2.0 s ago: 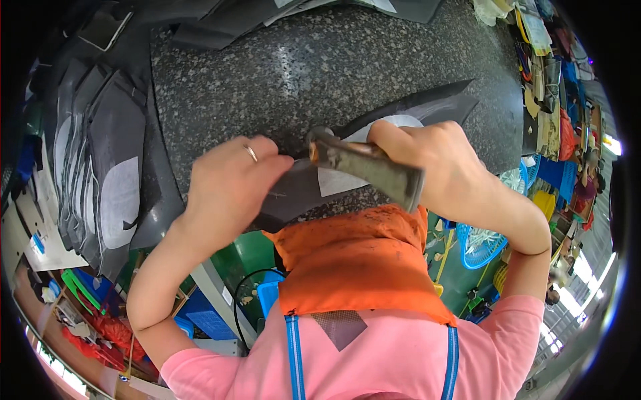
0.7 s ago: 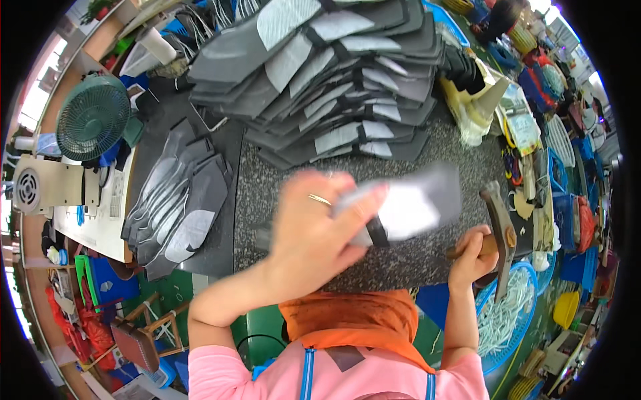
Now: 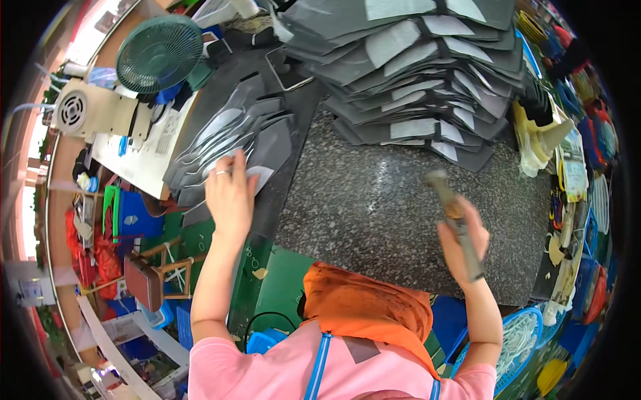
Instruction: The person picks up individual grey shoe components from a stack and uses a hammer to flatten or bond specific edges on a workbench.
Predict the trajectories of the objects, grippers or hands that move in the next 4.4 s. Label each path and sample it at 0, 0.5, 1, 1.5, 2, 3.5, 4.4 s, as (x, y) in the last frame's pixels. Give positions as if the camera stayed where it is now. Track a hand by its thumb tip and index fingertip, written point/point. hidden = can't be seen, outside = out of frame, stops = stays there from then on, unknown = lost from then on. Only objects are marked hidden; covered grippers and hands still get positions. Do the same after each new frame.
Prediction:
hammer with wooden handle: (457, 220) (299, 232) (291, 221) (420, 230) (446, 246) (448, 261) (465, 257)
grey shoe piece with white patch: (256, 175) (271, 246) (314, 242) (380, 259) (390, 269) (386, 266) (427, 260)
left hand: (251, 177)/(239, 151) (276, 223)/(272, 217) (291, 221)/(293, 200) (391, 232)/(392, 229) (414, 252)/(412, 245) (399, 243)/(395, 239) (417, 240)/(431, 235)
right hand: (445, 221)/(456, 194) (316, 233)/(321, 220) (311, 220)/(308, 205) (427, 246)/(431, 237) (446, 260)/(454, 244) (452, 271)/(462, 265) (470, 259)/(479, 256)

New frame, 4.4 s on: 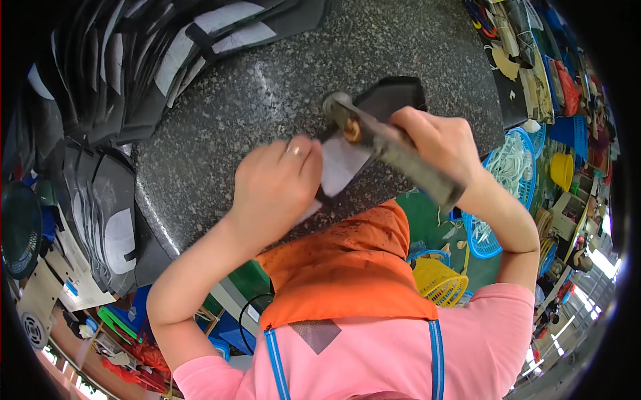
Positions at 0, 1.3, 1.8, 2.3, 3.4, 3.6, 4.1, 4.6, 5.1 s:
hammer with wooden handle: (383, 142) (321, 178) (282, 186) (255, 202) (458, 97) (412, 88) (159, 261) (260, 193) (372, 130)
grey shoe piece with white patch: (333, 175) (296, 190) (285, 197) (280, 208) hidden hidden hidden hidden hidden
grey shoe piece with white patch: (117, 230) (117, 230) (117, 230) (117, 230) (117, 230) (134, 220) (162, 262) (238, 230) (279, 186)
left hand: (302, 162)/(314, 145) (253, 180)/(257, 174) (225, 208)/(225, 199) (212, 220)/(206, 212) unknown
right hand: (391, 141)/(403, 129) (337, 178)/(349, 162) (296, 189)/(305, 174) (268, 201)/(276, 183) (426, 91)/(430, 71) (371, 103)/(378, 82) (174, 243)/(159, 239) (273, 197)/(275, 169) (385, 150)/(400, 133)

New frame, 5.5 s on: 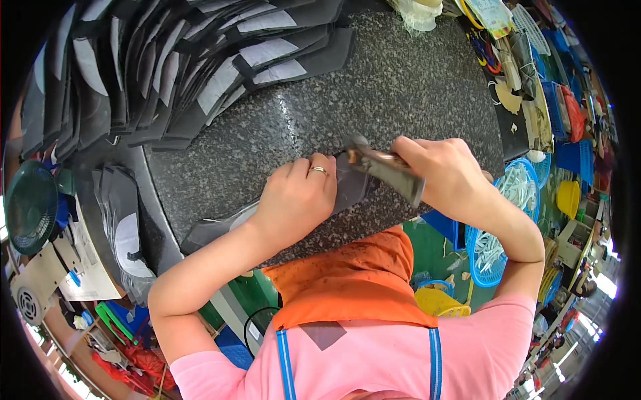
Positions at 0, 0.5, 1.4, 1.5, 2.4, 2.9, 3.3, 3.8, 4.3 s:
hammer with wooden handle: (383, 168) (357, 162) (379, 156) (376, 165) (347, 182) (324, 189) (303, 229) (280, 227) (277, 210)
grey shoe piece with white patch: (295, 205) (308, 219) (329, 204) (332, 202) (329, 203) (318, 205) (317, 189) (311, 184) (313, 180)
left hand: (318, 175)/(331, 164) (304, 194)/(302, 183) (305, 183)/(314, 168) (306, 186)/(312, 169) (289, 194)/(292, 185) (269, 214)/(271, 206) (255, 229)/(257, 219) (238, 238)/(232, 233) (247, 251)/(241, 229)
right hand: (393, 174)/(409, 161) (366, 173)/(384, 159) (390, 168)/(395, 153) (388, 166)/(395, 153) (348, 175)/(368, 166) (325, 201)/(336, 185) (308, 219)/(309, 205) (285, 228)/(304, 213) (286, 212)/(291, 196)

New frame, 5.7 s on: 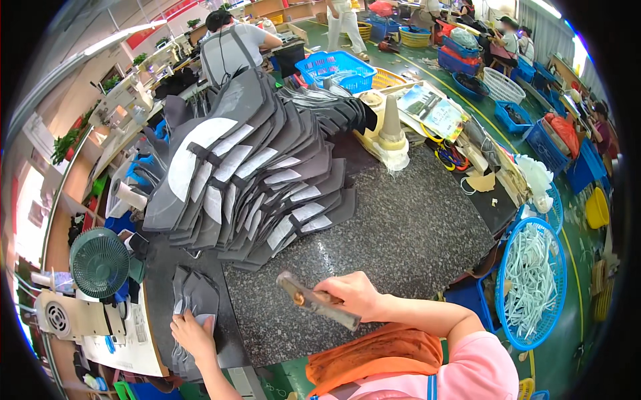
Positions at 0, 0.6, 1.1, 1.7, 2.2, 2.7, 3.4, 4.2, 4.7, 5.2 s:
hammer with wooden handle: (317, 301) (294, 316) (282, 318) (295, 336) (307, 330) (496, 292) (332, 315) (326, 314) (333, 300) (335, 299)
grey shoe piece with white patch: (200, 320) (288, 348) (298, 346) (300, 349) (308, 349) (319, 346) (327, 360) (242, 376) (210, 351) (188, 330)
grey shoe piece with white patch: hidden (260, 328) (254, 328) (263, 311) (264, 313) (277, 308) (296, 312) (293, 315) (297, 307) (297, 307)
left hand: (205, 323)/(187, 314) (299, 362)/(292, 358) (314, 361)/(306, 352) (302, 344)/(299, 332) (308, 342)/(302, 329) (318, 345)/(313, 341) (334, 354)/(329, 348) (209, 389)/(210, 384) (184, 332)/(169, 316) (333, 337)/(333, 326)
right hand: (320, 306)/(317, 289) (300, 320)/(301, 304) (292, 315)/(289, 301) (307, 335)/(306, 322) (317, 330)/(316, 317) (472, 293)/(463, 284) (337, 324)/(330, 313) (333, 320)/(328, 311) (338, 309)/(332, 297) (337, 308)/(330, 294)

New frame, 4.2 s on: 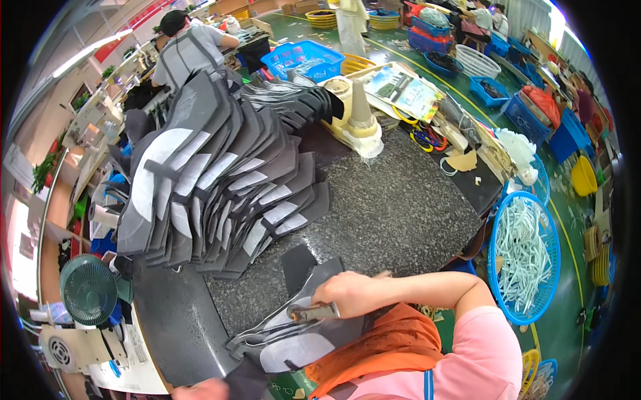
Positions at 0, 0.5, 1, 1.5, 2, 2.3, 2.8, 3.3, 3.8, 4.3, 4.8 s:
hammer with wooden handle: (316, 313) (320, 298) (322, 297) (316, 308) (320, 301) (336, 292) (337, 295) (334, 302) (365, 338) (357, 276) (335, 300)
grey shoe piece with white patch: (238, 385) (205, 363) (181, 343) (181, 343) (181, 343) (181, 343) (181, 343) (181, 343) hidden hidden hidden
grey shoe piece with white patch: (298, 350) (298, 350) (294, 340) (333, 356) (174, 343) (172, 349) stops
grey shoe piece with white patch: hidden hidden hidden hidden (309, 331) (336, 338) (333, 334) (327, 334) (246, 324) (162, 378) (313, 352)
grey shoe piece with white patch: (280, 318) (283, 310) (283, 310) (283, 310) (283, 310) (318, 315) (312, 318) (308, 316) (321, 365) (320, 333) (310, 263)
left hand: outside/(209, 397) (178, 346)/(160, 332) (325, 336)/(323, 324) (316, 363)/(313, 356) (155, 342)/(132, 320) (297, 348)/(294, 331) (312, 349)/(300, 337) (310, 325)/(299, 315) (241, 321)/(230, 309) (140, 393)/(121, 383) (308, 382)/(323, 366)
right hand: (323, 319)/(317, 309) (326, 307)/(319, 295) (325, 306)/(316, 292) (331, 313)/(326, 302) (335, 308)/(326, 294) (348, 299)/(341, 289) (347, 296)/(337, 286) (341, 303)/(339, 291) (368, 331)/(356, 327) (356, 297)/(354, 282) (332, 302)/(324, 283)

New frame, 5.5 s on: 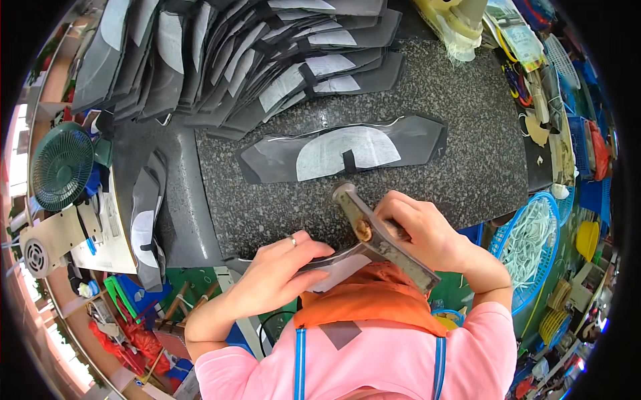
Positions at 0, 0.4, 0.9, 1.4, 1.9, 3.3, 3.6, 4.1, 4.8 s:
hammer with wooden handle: (381, 235) (413, 231) (406, 206) (408, 212) (430, 217) (422, 197) (439, 193) (416, 203) (424, 184)
grey shoe piece with white patch: (339, 268) (340, 263) (330, 257) (333, 252) (343, 237) (343, 240) (368, 219) (370, 215) (383, 203)
grey shoe piece with white patch: (347, 152) (348, 161) (312, 131) stops
left hand: (322, 279)/(327, 255) (325, 190)/(337, 144) (294, 259)/(296, 242) (370, 220)/(372, 203) (358, 207)/(368, 192) (336, 221)/(329, 217) (360, 196)/(367, 184) (353, 200)/(357, 194) (352, 200)/(358, 191)
right hand: (375, 240)/(382, 223) (408, 233)/(411, 220) (403, 212)/(405, 197) (409, 220)/(407, 199) (435, 223)/(429, 202) (422, 208)/(420, 192) (437, 200)/(441, 186) (423, 202)/(428, 188) (417, 202)/(419, 190)

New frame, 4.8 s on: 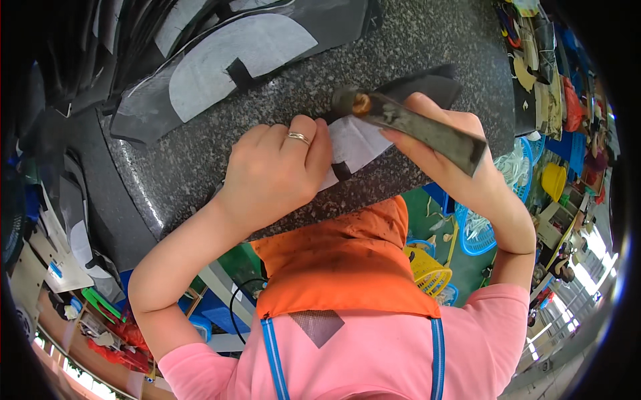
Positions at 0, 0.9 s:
hammer with wooden handle: (406, 122) (341, 169)
grey shoe piece with white patch: (351, 148) (308, 181)
left hand: (305, 145)/(313, 133) (260, 189)/(266, 180)
right hand: (396, 145)/(398, 130) (339, 183)/(301, 157)

